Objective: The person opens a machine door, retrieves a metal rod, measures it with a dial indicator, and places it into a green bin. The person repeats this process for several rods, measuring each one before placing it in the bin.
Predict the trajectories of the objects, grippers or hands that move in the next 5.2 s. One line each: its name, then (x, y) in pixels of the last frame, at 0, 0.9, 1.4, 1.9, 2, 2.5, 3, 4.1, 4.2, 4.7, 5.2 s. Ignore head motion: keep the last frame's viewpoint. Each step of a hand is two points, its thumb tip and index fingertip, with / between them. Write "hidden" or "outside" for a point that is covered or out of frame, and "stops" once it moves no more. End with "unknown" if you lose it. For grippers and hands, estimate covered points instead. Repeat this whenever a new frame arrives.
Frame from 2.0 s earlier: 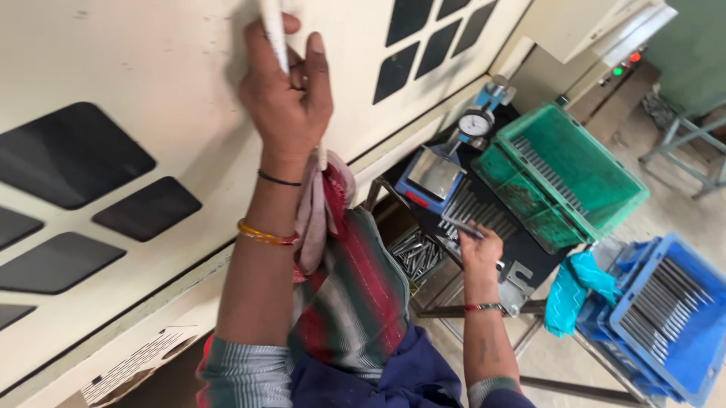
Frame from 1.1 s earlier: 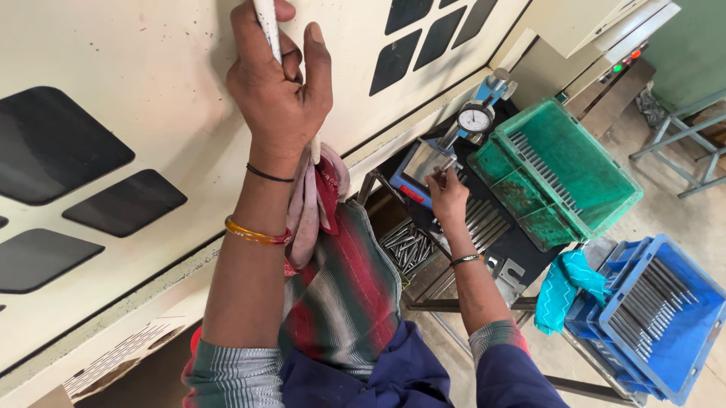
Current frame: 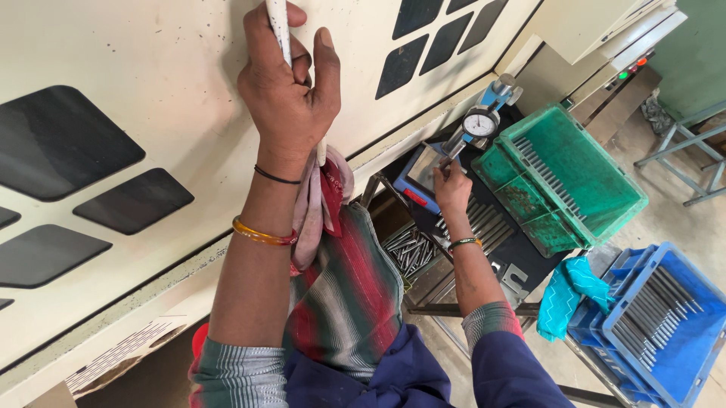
steel rod: (449, 158) (450, 156) (518, 141) (541, 165) (538, 163) hidden hidden hidden hidden hidden hidden
red and pink cloth: (320, 202) (320, 202) (320, 202) (320, 202) (320, 202) (320, 202) (314, 218) (308, 215) (299, 214) (297, 221) (290, 215)
left hand: (324, 31)/(296, 15) (322, 33)/(297, 19) (325, 36)/(297, 33) (332, 34)/(305, 33) (337, 33)/(308, 34) (322, 38)/(297, 36) (312, 65)/(277, 33) (295, 209)/(301, 220) (274, 206)/(297, 218) (298, 258)/(318, 235) (302, 241)/(281, 224)
right hand: (435, 169)/(444, 165) (435, 167)/(448, 161) (510, 142)/(519, 138) (526, 159)/(531, 159) (523, 161)/(527, 162) (564, 128)/(581, 116) (306, 204)/(331, 171) (305, 235)/(302, 231) (300, 253)/(301, 244) (308, 225)/(301, 220) (329, 222)/(309, 209)

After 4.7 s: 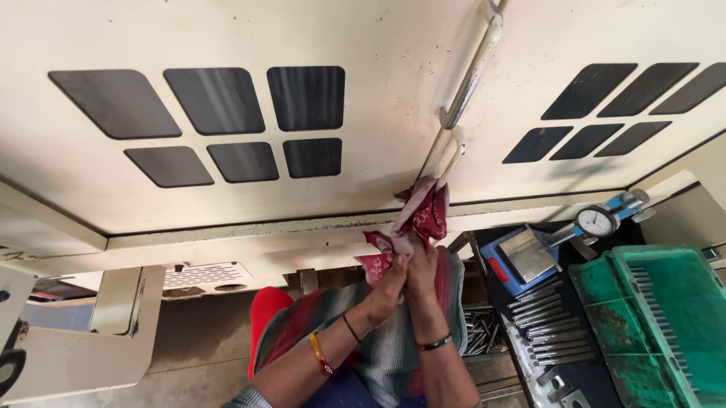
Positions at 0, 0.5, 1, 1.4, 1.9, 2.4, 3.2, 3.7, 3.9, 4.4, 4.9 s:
red and pink cloth: (407, 228) (412, 218) (423, 217) (433, 222) (406, 240) stops
steel rod: hidden hidden hidden hidden hidden hidden (571, 309) (508, 238) (463, 184) (469, 166) (470, 167)
left hand: (398, 257)/(415, 249) (412, 243)/(394, 223) (415, 234)/(406, 228) (415, 242)/(404, 230) (501, 325)/(496, 310) (548, 314)/(535, 297) (599, 67)/(554, 51) (593, 91)/(519, 63) (605, 73)/(524, 61) (608, 42)/(536, 56) (602, 35)/(540, 56)
right hand: (409, 237)/(402, 231) (433, 242)/(419, 224) (404, 244)/(404, 235) (399, 271)/(418, 255) (538, 273)/(550, 275) (544, 273)/(558, 290) (620, 311)/(599, 304) (562, 223)/(502, 220) (463, 171)/(435, 167) (486, 153)/(457, 162) (487, 154)/(459, 162)

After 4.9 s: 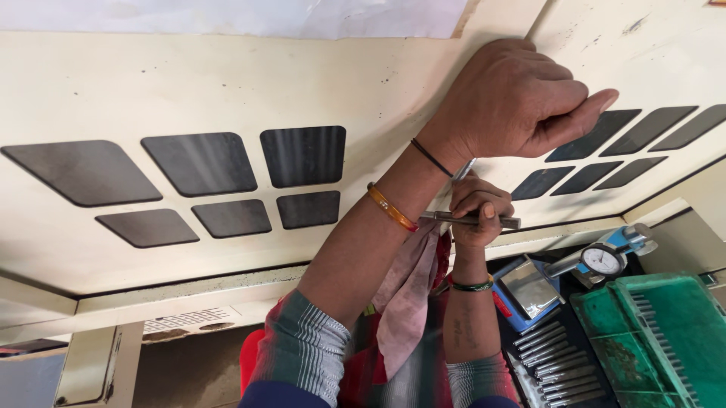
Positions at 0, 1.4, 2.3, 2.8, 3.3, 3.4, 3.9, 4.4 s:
left hand: (607, 101)/(542, 118) (589, 119)/(597, 112) (605, 96)/(529, 122) (599, 101)/(531, 121) stops

